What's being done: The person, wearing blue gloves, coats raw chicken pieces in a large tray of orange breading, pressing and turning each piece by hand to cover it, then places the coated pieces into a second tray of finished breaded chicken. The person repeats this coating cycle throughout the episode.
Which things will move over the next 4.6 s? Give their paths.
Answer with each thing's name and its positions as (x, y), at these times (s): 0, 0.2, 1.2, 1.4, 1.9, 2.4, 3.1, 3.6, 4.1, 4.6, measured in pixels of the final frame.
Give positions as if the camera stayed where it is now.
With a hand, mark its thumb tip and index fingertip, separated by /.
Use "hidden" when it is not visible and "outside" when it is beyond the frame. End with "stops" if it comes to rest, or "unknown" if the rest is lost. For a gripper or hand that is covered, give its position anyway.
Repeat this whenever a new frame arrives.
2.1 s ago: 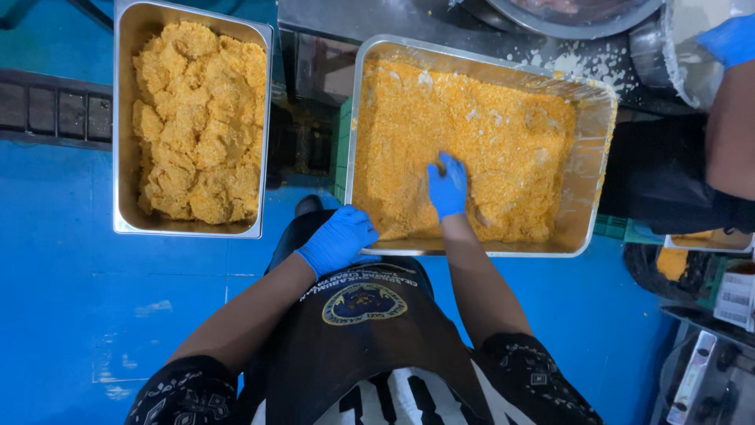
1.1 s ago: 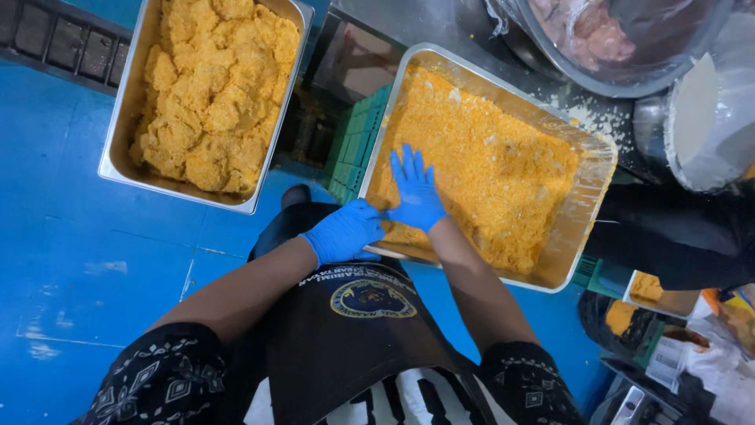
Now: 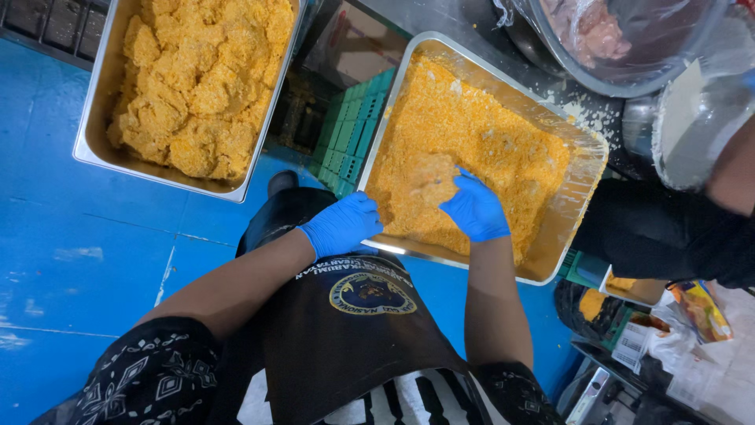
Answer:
breaded chicken piece: hidden hidden hidden hidden (459, 232) (463, 230) (469, 229) (396, 180) hidden hidden
left hand: (366, 235)/(369, 231) (365, 235)/(368, 232) (362, 237)/(365, 233) (355, 249)/(351, 235) (347, 247)/(340, 233) (343, 244)/(346, 234) (357, 251)/(352, 235) (355, 246)/(353, 233) (354, 243)/(355, 232) (349, 234)/(356, 229)
right hand: (459, 179)/(454, 165) (463, 182)/(457, 171) (423, 192)/(422, 181) (479, 217)/(476, 216) (481, 218)/(475, 243) (458, 239)/(465, 222) (470, 231)/(474, 224) (418, 210)/(433, 193) (420, 196)/(419, 179) (359, 197)/(387, 160)

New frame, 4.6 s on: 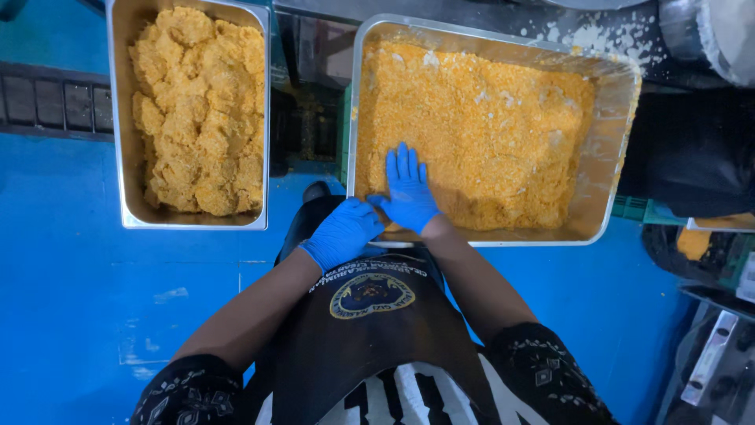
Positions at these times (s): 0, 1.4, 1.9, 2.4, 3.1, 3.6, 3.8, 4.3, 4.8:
breaded chicken piece: hidden hidden (401, 167) (414, 157) (409, 151) hidden hidden hidden hidden
right hand: (374, 195)/(393, 151) (380, 183)/(414, 142) (388, 176)/(400, 146) (410, 180)/(414, 156) (411, 199)/(431, 177) (380, 164)/(416, 125) (367, 182)/(395, 134) (400, 216)/(407, 197) (425, 174)/(430, 156)

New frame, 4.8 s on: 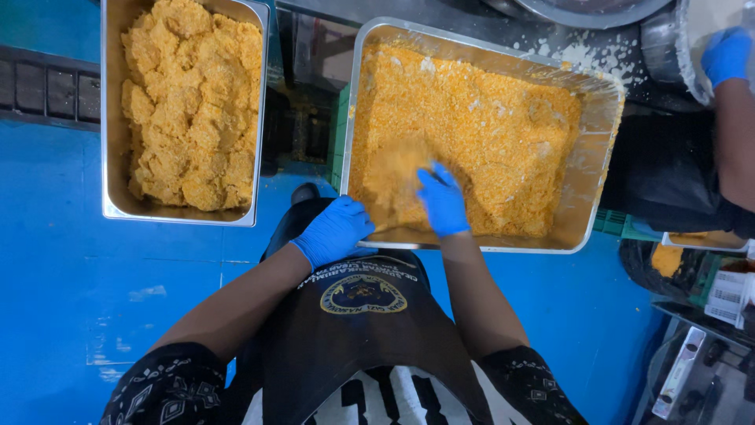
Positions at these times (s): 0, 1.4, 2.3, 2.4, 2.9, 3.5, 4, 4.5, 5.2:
breaded chicken piece: hidden hidden hidden hidden hidden (443, 187) (392, 158) stops
left hand: (366, 248)/(361, 234) (392, 226)/(391, 223) (382, 228)/(382, 226) (377, 248)/(375, 229) (363, 228)/(361, 205) (374, 224)/(367, 209) stops
right hand: (417, 178)/(421, 162) (470, 159)/(467, 146) (460, 166)/(463, 172) (511, 179)/(513, 188) (516, 180)/(530, 182) (441, 201)/(451, 182) (418, 168)/(425, 139) (412, 186)/(406, 181) (372, 195)/(386, 142)

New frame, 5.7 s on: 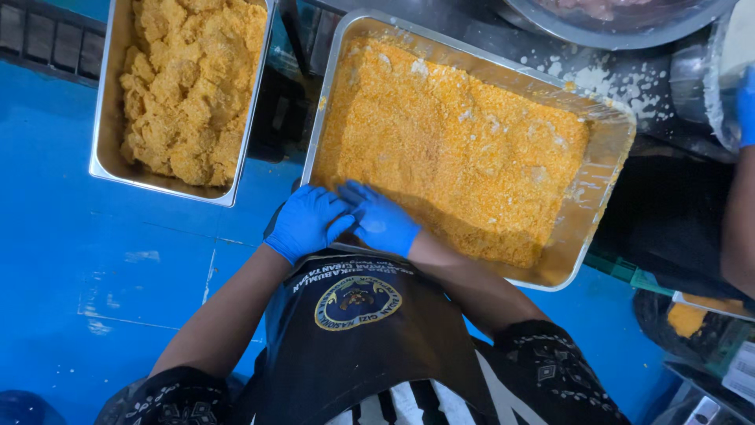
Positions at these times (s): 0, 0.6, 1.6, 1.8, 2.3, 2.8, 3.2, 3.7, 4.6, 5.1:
breaded chicken piece: (386, 161) (386, 161) (386, 161) (386, 161) (386, 161) (385, 160) (384, 160) (383, 159) (295, 143) hidden
left hand: (351, 222)/(341, 213) (353, 220)/(340, 216) (356, 219)/(342, 218) (355, 220)/(341, 219) (355, 220)/(343, 218) (359, 218)/(343, 217) (359, 223)/(344, 219) (361, 218)/(346, 217) (389, 212)/(376, 208) (383, 216)/(368, 212)
right hand: (350, 226)/(337, 198) (401, 211)/(403, 193) (382, 201)/(382, 190) (385, 238)/(381, 224) (390, 194)/(385, 187) (411, 160)/(424, 123) (353, 197)/(357, 144) (381, 175)/(395, 148) (303, 152)/(308, 127) (376, 150)/(373, 140)

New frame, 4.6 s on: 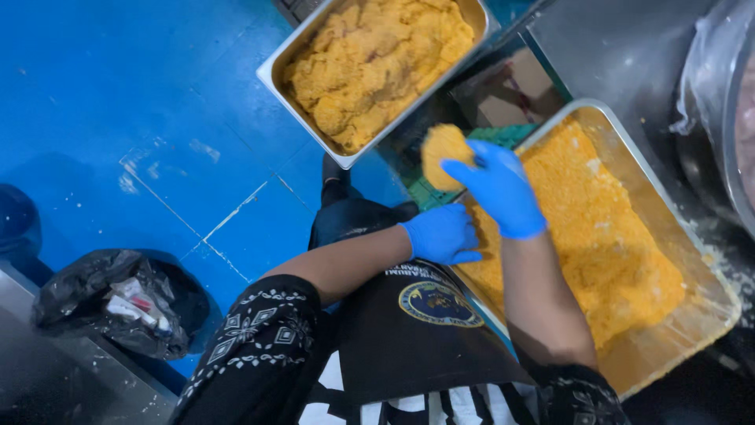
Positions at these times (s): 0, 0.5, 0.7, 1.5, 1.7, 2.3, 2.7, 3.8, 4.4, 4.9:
breaded chicken piece: hidden hidden hidden hidden hidden hidden hidden (552, 302) (488, 213) (473, 189)
left hand: (476, 258)/(463, 246) (471, 258)/(456, 246) (456, 257)/(441, 248) (440, 241)/(428, 234) (445, 244)/(433, 237) (444, 243)/(434, 236) (436, 240)/(430, 234) (430, 230)/(426, 226) (435, 238)/(427, 233) (438, 242)/(431, 236)
right hand: (449, 168)/(460, 149) (499, 201)/(498, 191) (531, 250)/(523, 240) (515, 190)/(514, 183) (530, 182)/(513, 175) (496, 189)/(490, 181) (519, 287)/(526, 287) (559, 309)/(562, 310) (475, 255)/(504, 235) (487, 238)/(484, 231)

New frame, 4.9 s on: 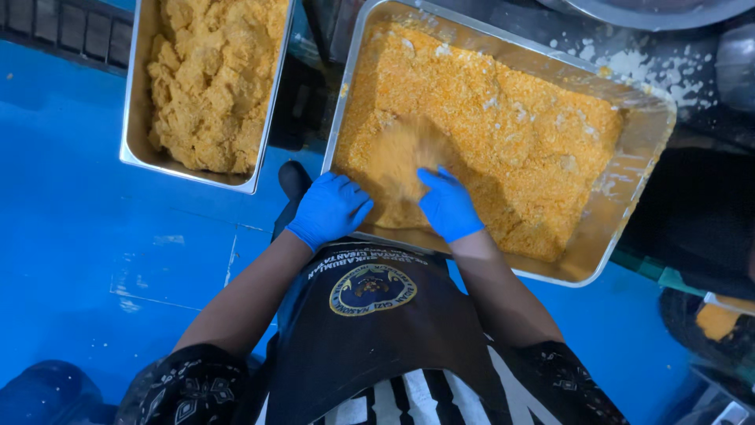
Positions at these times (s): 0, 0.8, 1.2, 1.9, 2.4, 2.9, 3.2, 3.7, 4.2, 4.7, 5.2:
breaded chicken piece: (387, 137) hidden hidden hidden hidden hidden hidden (421, 138) (409, 134) hidden hidden
left hand: (367, 208)/(357, 207) (377, 212)/(359, 206) (375, 212)/(357, 208) (369, 219)/(350, 212) (372, 214)/(353, 210) (375, 213)/(357, 210) (375, 209)/(357, 207) (383, 207)/(364, 205) (378, 212)/(357, 208) stops
right hand: (424, 173)/(422, 168) (390, 158)/(405, 117) (369, 167)/(392, 112) (395, 231)/(394, 204) (432, 163)/(429, 143) (373, 167)/(397, 119) (412, 140)/(417, 114) (418, 147)/(426, 128) (412, 195)/(422, 177) (411, 159)/(405, 150) (372, 159)/(391, 108)

